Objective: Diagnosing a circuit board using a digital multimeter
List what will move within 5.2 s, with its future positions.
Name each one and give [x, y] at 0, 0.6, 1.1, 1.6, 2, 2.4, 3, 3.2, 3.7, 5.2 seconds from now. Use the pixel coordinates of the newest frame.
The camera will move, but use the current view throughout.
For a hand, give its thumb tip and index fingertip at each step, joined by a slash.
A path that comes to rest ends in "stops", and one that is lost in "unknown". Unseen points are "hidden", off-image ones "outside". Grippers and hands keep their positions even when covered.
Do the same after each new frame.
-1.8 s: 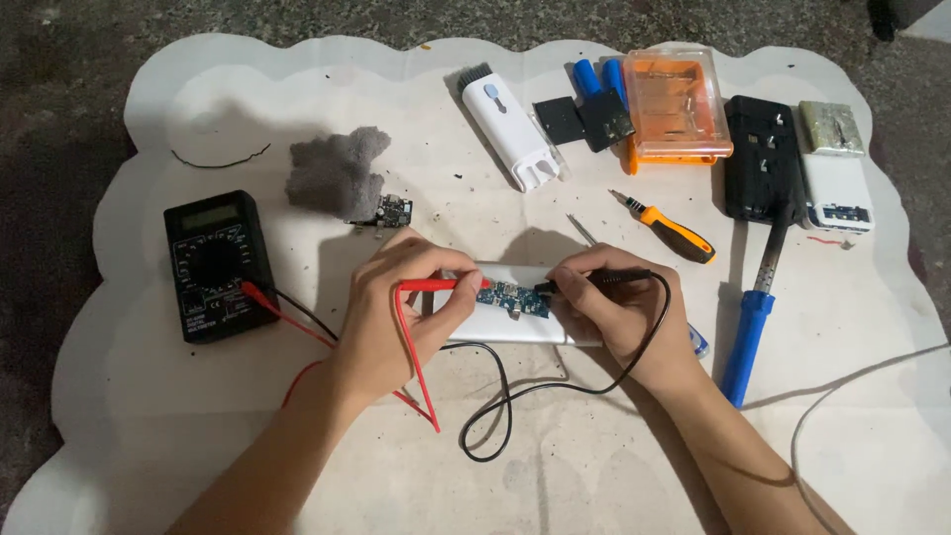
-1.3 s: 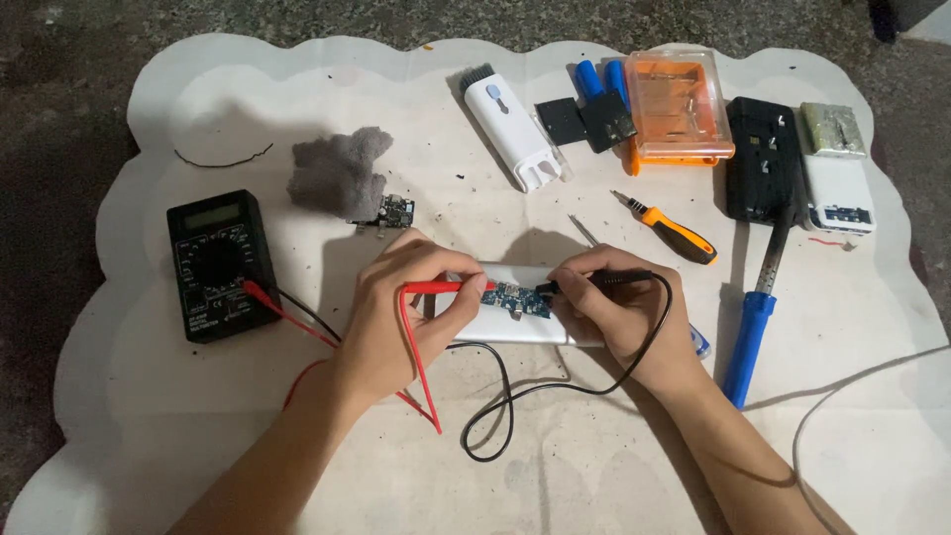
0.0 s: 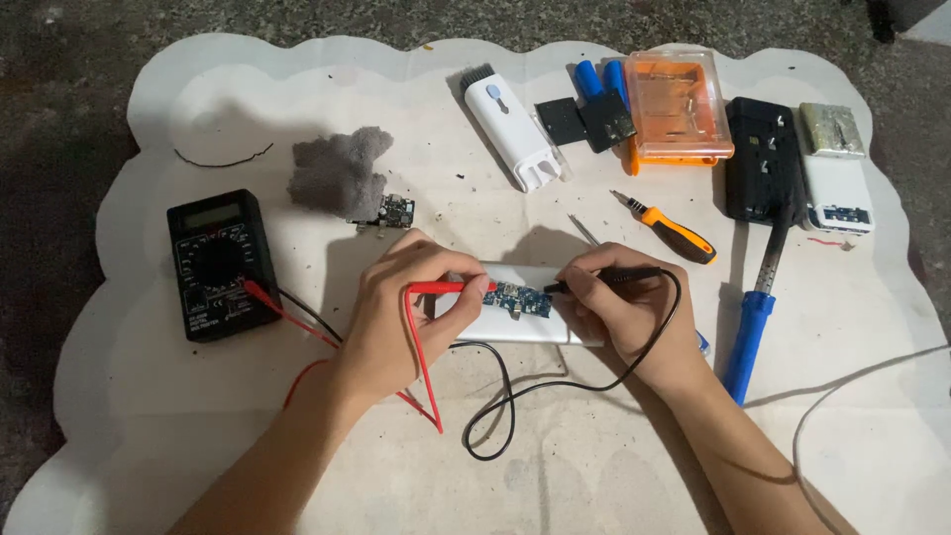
red multimeter probe: [452, 287] [450, 288] [450, 289] [449, 289] [449, 291] [467, 304] stops
left hand: [484, 279]/[484, 278] [483, 279]/[483, 278] [483, 282]/[484, 281] [482, 280]/[482, 276] [485, 283]/[486, 281] [501, 299]/[498, 295] stops

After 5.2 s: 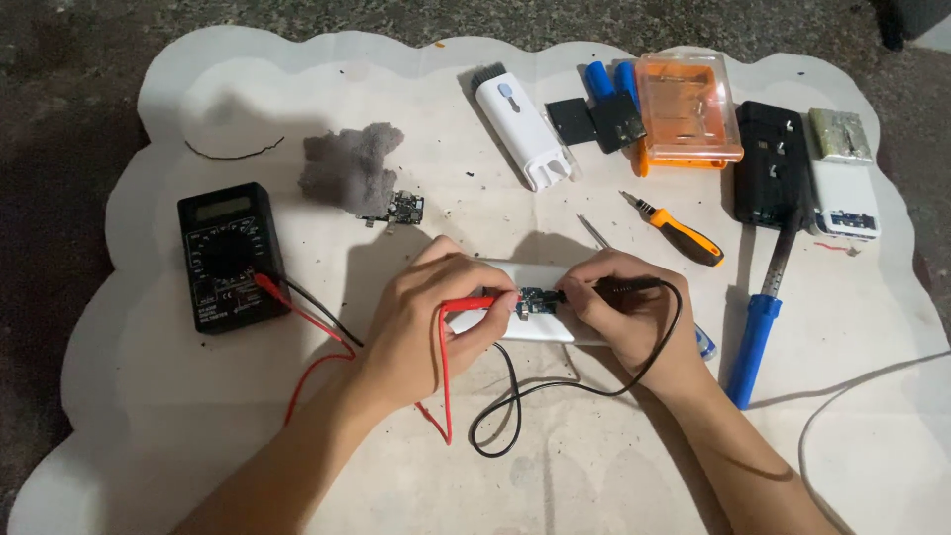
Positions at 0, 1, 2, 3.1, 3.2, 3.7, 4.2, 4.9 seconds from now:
red multimeter probe: [481, 303] [482, 306] [480, 302] [456, 277] [457, 278] [468, 295] [475, 299] [478, 297]
left hand: [514, 297]/[512, 294] [513, 299]/[510, 296] [512, 301]/[507, 293] [490, 277]/[491, 276] [493, 279]/[492, 275] [505, 295]/[506, 286] [511, 298]/[513, 294] [512, 298]/[515, 293]
right hand: [564, 285]/[561, 289] [562, 286]/[558, 287] [533, 303]/[538, 276] [594, 268]/[562, 279] [595, 264]/[560, 284] [607, 254]/[568, 291] [595, 255]/[564, 301] [594, 254]/[563, 298]

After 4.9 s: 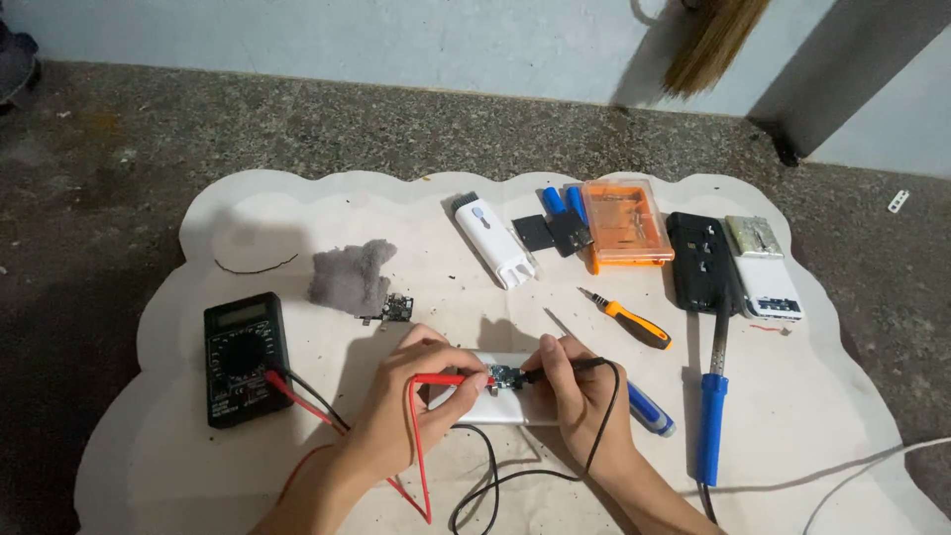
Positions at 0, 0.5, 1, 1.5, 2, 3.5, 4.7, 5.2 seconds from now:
red multimeter probe: [453, 379] [453, 381] [454, 382] [453, 373] [449, 352] [442, 358] [442, 362] [458, 370]
left hand: [481, 378]/[483, 374] [483, 381]/[485, 375] [483, 378]/[484, 376] [483, 372]/[484, 370] [479, 360]/[481, 354] [471, 359]/[476, 352] [473, 360]/[474, 361] [484, 367]/[487, 362]
right hand: [548, 339]/[528, 379] [546, 340]/[527, 380] [545, 341]/[525, 380] [550, 339]/[533, 385] [556, 332]/[533, 365] [526, 350]/[515, 374] [559, 339]/[534, 368] [555, 340]/[530, 371]

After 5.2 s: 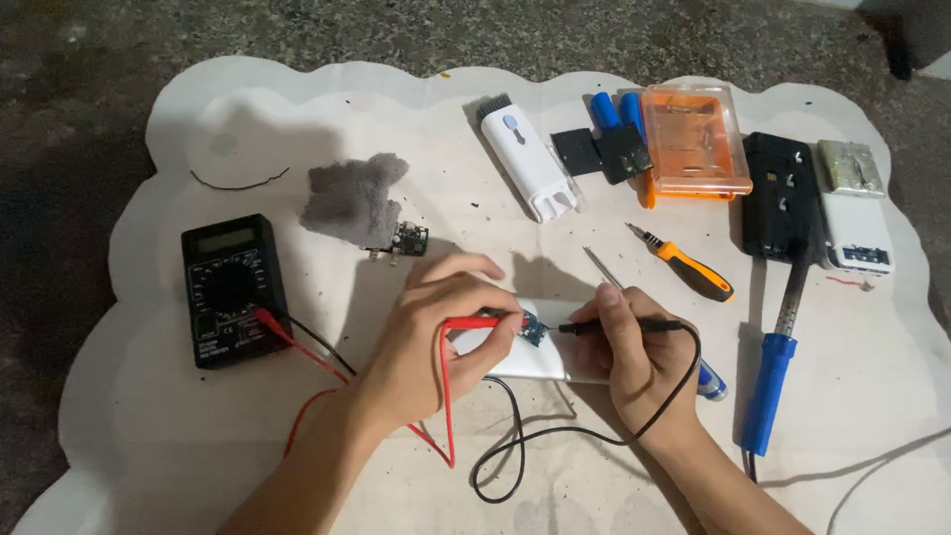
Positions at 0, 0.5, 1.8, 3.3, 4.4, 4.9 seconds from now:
red multimeter probe: [483, 322] [483, 327] [473, 314] [470, 317] [472, 319] [456, 298]
black multimeter probe: [617, 327] [613, 326] [598, 320] [591, 334] stops
long blue circuit board: [528, 325] [517, 333] [509, 333] [519, 332] stops
left hand: [515, 320]/[519, 315] [519, 325]/[520, 324] [509, 314]/[511, 306] [506, 317]/[505, 319] [510, 320]/[505, 320] [492, 299]/[492, 298]
right hand: [602, 289]/[566, 322] [595, 293]/[565, 322] [561, 306]/[547, 309] [553, 331]/[544, 327] [556, 327]/[550, 327] [562, 324]/[555, 324]

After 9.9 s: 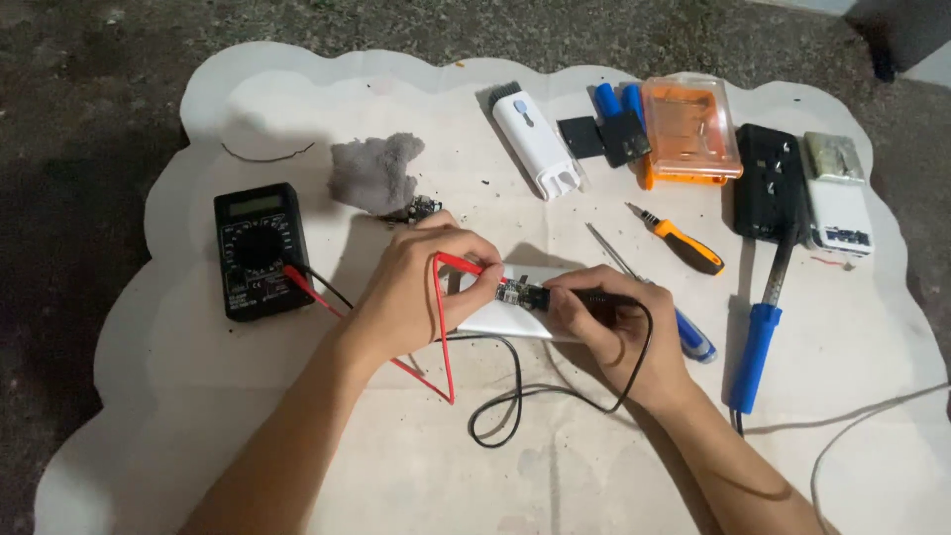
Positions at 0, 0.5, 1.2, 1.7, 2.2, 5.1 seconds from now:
black multimeter probe: [585, 299] [584, 296] [586, 292] [593, 293] [588, 273] [591, 235]
left hand: [501, 268]/[498, 269] [504, 270]/[501, 271] [504, 271]/[504, 268] [507, 270]/[506, 267] [505, 271]/[504, 267] [502, 253]/[503, 244]
right hand: [552, 292]/[548, 287] [555, 289]/[548, 286] [554, 288]/[549, 281] [562, 285]/[550, 279] [599, 280]/[570, 252] [614, 353]/[599, 342]

